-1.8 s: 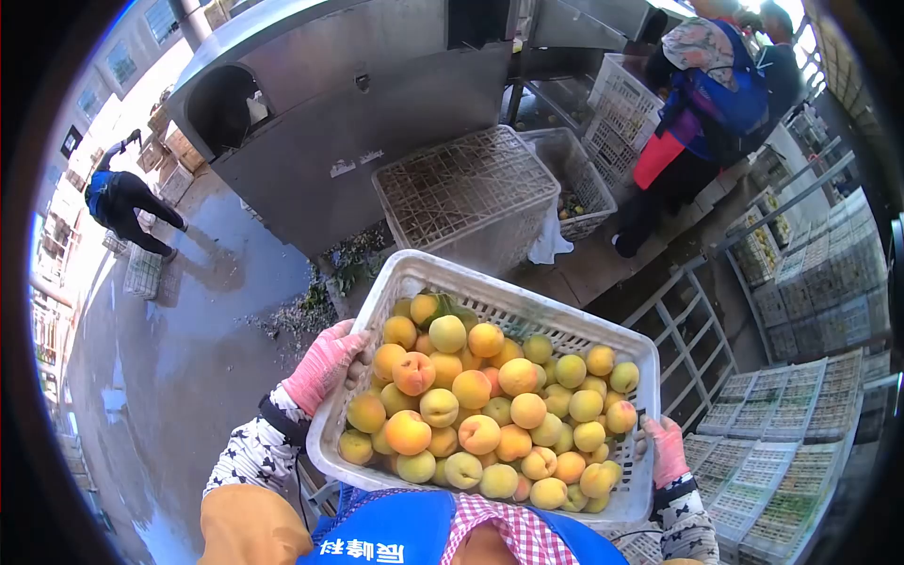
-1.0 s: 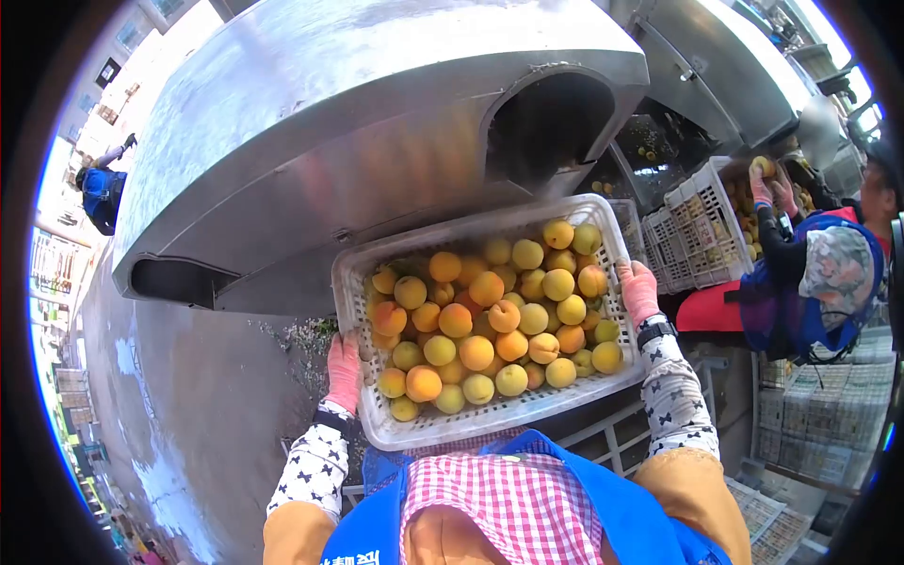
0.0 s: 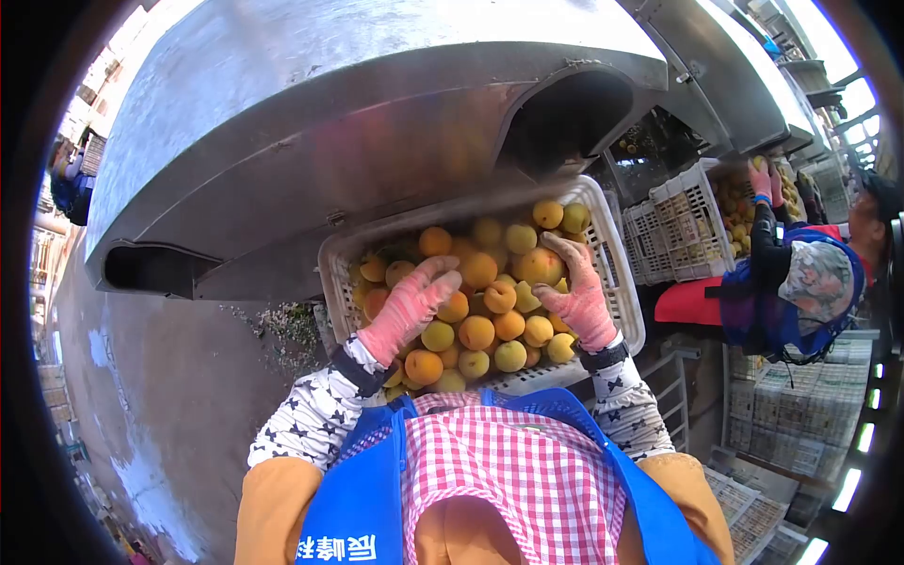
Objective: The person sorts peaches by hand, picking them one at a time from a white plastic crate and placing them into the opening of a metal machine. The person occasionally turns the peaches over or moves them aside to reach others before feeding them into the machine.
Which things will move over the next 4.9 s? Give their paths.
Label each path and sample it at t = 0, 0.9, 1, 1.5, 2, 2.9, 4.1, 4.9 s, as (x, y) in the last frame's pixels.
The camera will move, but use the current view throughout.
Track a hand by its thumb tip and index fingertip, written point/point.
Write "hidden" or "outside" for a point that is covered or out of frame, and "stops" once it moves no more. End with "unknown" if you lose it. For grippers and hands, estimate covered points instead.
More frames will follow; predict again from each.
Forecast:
yellow peach: (541, 267) (538, 225) (539, 229) (543, 161) hidden hidden hidden hidden
yellow-green peach: hidden hidden hidden hidden (520, 236) (541, 103) hidden hidden
orange peach: hidden hidden hidden hidden hidden (445, 239) (478, 214) hidden
golden peach: hidden hidden hidden hidden hidden (436, 282) (468, 264) (477, 238)
left hand: (454, 280)/(452, 260) (525, 241)/(540, 200) (522, 227)/(543, 205) (486, 255)/(487, 236) (476, 312)/(474, 266) (442, 247)/(451, 236) (456, 200)/(488, 208) (493, 249)/(484, 199)
right hand: (534, 288)/(548, 236) (535, 255)/(553, 198) (535, 256)/(558, 194) (527, 165)/(561, 135) (518, 238)/(540, 215) (533, 151)/(556, 134) (522, 174)/(551, 125) (511, 203)/(536, 163)

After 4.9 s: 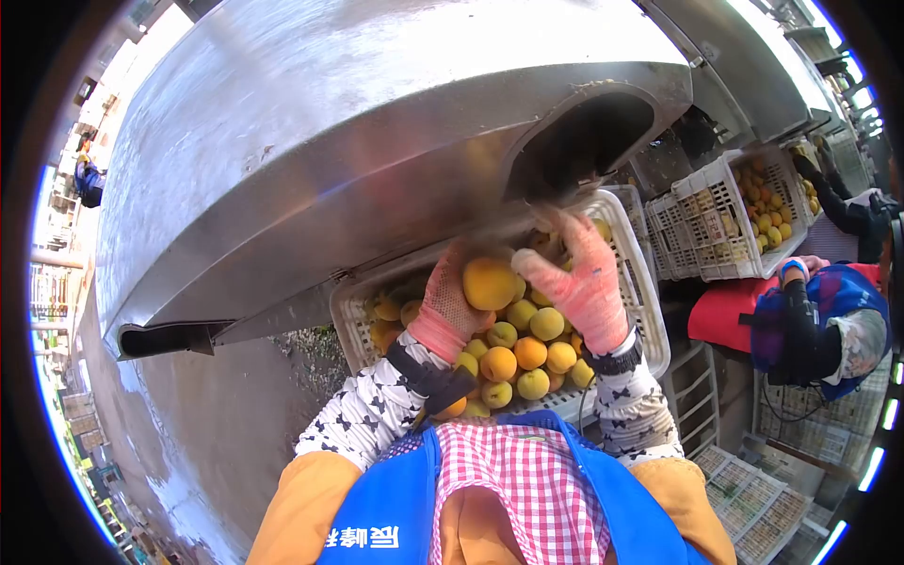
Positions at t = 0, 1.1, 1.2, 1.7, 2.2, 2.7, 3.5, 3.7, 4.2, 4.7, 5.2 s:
yellow peach with leaf: hidden (595, 277) (596, 280) (541, 315) (576, 198) (539, 134) hidden hidden hidden hidden hidden
orange peach: hidden hidden hidden hidden hidden (495, 341) (528, 276) (542, 236) hidden hidden hidden
yellow peach: hidden hidden hidden hidden hidden hidden (501, 342) (497, 332) (488, 297) (550, 190) hidden
left hand: (507, 291)/(493, 239) (510, 383)/(516, 339) (505, 390)/(507, 350) (511, 385)/(501, 358) (501, 399)/(494, 360) (507, 351)/(490, 328) (498, 275)/(518, 269) (496, 270)/(518, 274) (497, 300)/(491, 271) (482, 273)/(491, 253) (465, 310)/(460, 270)
right hand: (519, 257)/(546, 201) (609, 287)/(594, 254) (609, 291)/(594, 260) (554, 311)/(540, 290) (560, 212)/(592, 172) (540, 155)/(549, 139) (508, 305)/(546, 240) (523, 258)/(564, 200) (534, 214)/(564, 164) (531, 205)/(565, 165) (574, 304)/(572, 271)

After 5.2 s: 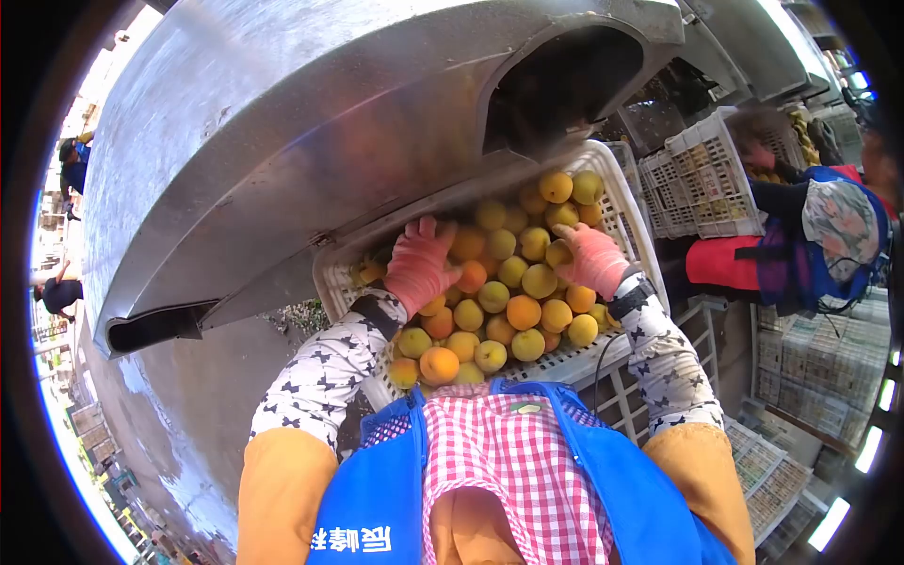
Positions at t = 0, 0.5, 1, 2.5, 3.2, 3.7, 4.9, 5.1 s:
yellow peach: (561, 254) (569, 222) (516, 113) hidden hidden hidden hidden hidden
orange peach: (444, 237) (468, 240) (476, 240) (531, 130) hidden hidden hidden hidden
yellow peach: hidden hidden hidden hidden (590, 188) (556, 206) (535, 98) hidden
yellow-green peach: hidden hidden hidden hidden hidden hidden (495, 197) (523, 205)
left hand: (452, 270)/(445, 228) (473, 260)/(461, 231) (483, 247)/(474, 235) (491, 225)/(492, 216) (510, 268)/(486, 230) (513, 266)/(488, 237) (489, 202)/(501, 191) (505, 195)/(529, 189)
right hand: (566, 259)/(563, 225) (581, 249)/(566, 181) (512, 125)/(531, 88) (514, 148)/(548, 99) (577, 191)/(589, 166) (545, 219)/(557, 180) (528, 219)/(534, 153) (526, 240)/(531, 165)

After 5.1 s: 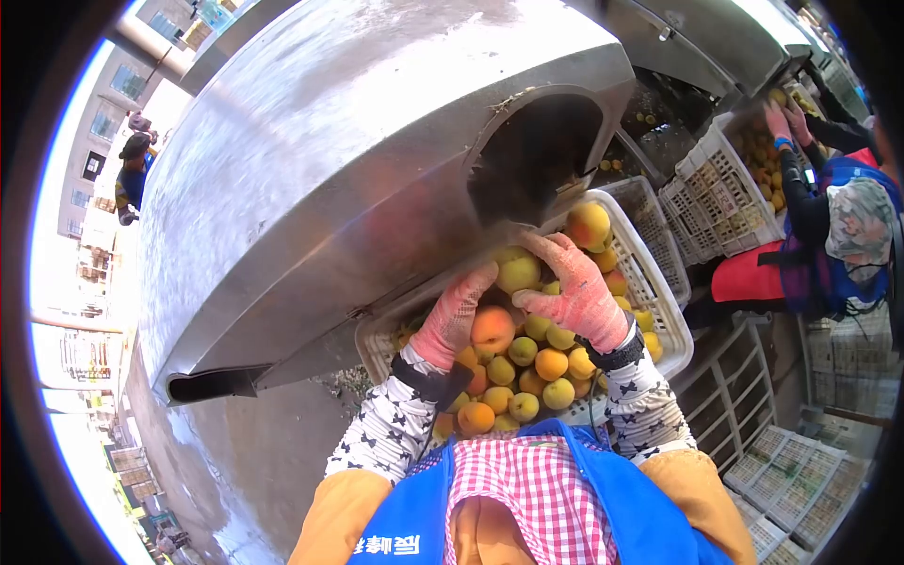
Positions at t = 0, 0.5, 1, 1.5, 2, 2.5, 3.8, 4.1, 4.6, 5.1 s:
red-orange peach: (492, 329) (490, 321) (509, 272) (520, 190) hidden hidden hidden hidden hidden hidden
pale green peach: hidden hidden hidden hidden (561, 332) (561, 332) (561, 332) (559, 325) (580, 232) (534, 218)
left hand: (495, 267)/(522, 255) (469, 279)/(489, 274) (516, 285)/(505, 262) (468, 299)/(487, 288) (506, 319)/(507, 312) (568, 310)/(578, 303) (523, 330)/(515, 305) (543, 338)/(537, 305) (551, 394)/(565, 351) (505, 301)/(527, 292)
right hand: (524, 301)/(518, 235) (495, 189)/(520, 153) (494, 298)/(524, 237) (509, 204)/(531, 159) (602, 227)/(604, 210) (600, 336)/(595, 282) (571, 277)/(563, 252) (568, 343)/(557, 299) (597, 237)/(580, 195) (543, 222)/(547, 187)

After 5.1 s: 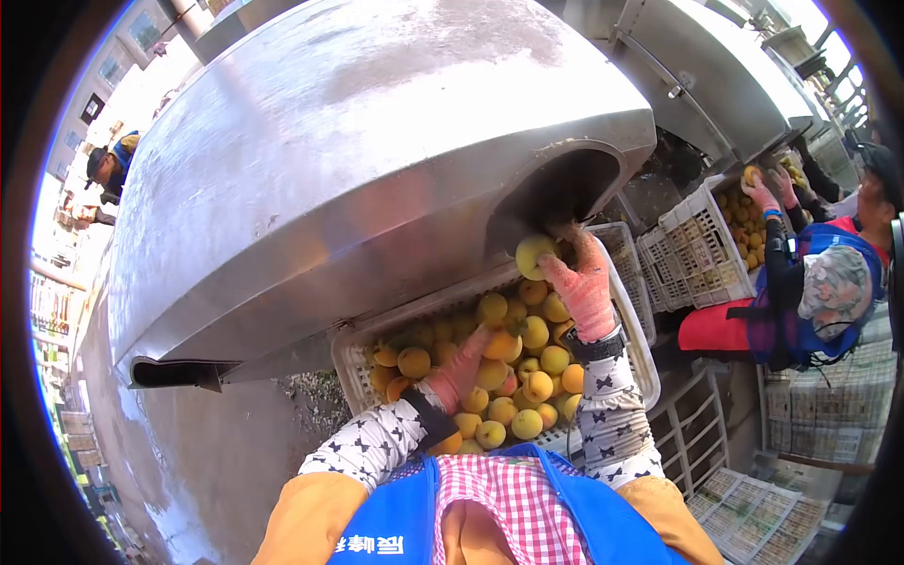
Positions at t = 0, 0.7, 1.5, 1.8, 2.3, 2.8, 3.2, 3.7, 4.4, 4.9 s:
pale green peach: (535, 257) (528, 237) hidden hidden hidden hidden hidden hidden hidden hidden
yellow-green peach: hidden (490, 331) (504, 309) (532, 235) hidden hidden hidden hidden hidden hidden
orange peach with leaf: (500, 343) (459, 317) (460, 308) (462, 288) (493, 302) (528, 242) hidden hidden hidden hidden
pale yellow peach: (489, 373) (467, 359) (473, 356) (475, 337) (480, 349) (475, 350) (476, 322) (509, 292) hidden hidden
green peach with blush: (580, 278) (580, 278) (580, 278) (580, 278) (580, 278) (580, 278) (580, 278) (580, 278) (577, 277) (546, 310)
left hand: (493, 331)/(511, 324) (423, 297)/(479, 302) (413, 292)/(489, 280) (415, 282)/(484, 277) (477, 295)/(499, 280) (483, 321)/(491, 307) (483, 322)/(475, 294) (483, 305)/(498, 283) (515, 318)/(478, 299) (509, 302)/(526, 285)
right hand: (543, 261)/(551, 229) (512, 252)/(547, 211) (496, 337)/(514, 280) (518, 247)/(544, 211) (512, 335)/(520, 266) (512, 250)/(546, 206) (501, 298)/(529, 244) (503, 309)/(530, 262) (583, 288)/(578, 260) (536, 327)/(557, 279)

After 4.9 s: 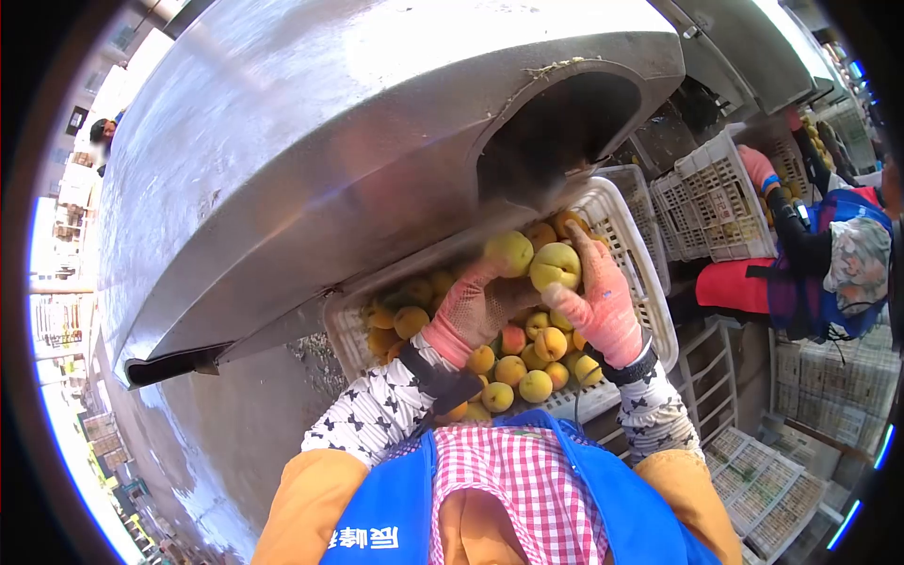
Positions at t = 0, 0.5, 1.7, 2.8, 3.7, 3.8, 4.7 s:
white plastic crate of peaches: (497, 311) (497, 311) (497, 311) (492, 331) (498, 323) stops
green peach with blush: (555, 267) (530, 172) hidden hidden hidden hidden hidden
yellow-green peach: (507, 254) (475, 280) (523, 255) hidden hidden hidden hidden
golden peach: hidden hidden hidden hidden (633, 345) (626, 328) (533, 182)
left hand: (510, 259)/(531, 237) (485, 303)/(487, 269) (489, 256)/(502, 234) (409, 368)/(417, 356) (546, 394)/(542, 368) (540, 401)/(538, 381) (531, 413)/(523, 384)
right hand: (543, 288)/(567, 231) (502, 187)/(556, 147) (517, 285)/(557, 212) (606, 291)/(609, 260) (640, 372)/(630, 304) (621, 357)/(635, 287) (519, 202)/(544, 145)

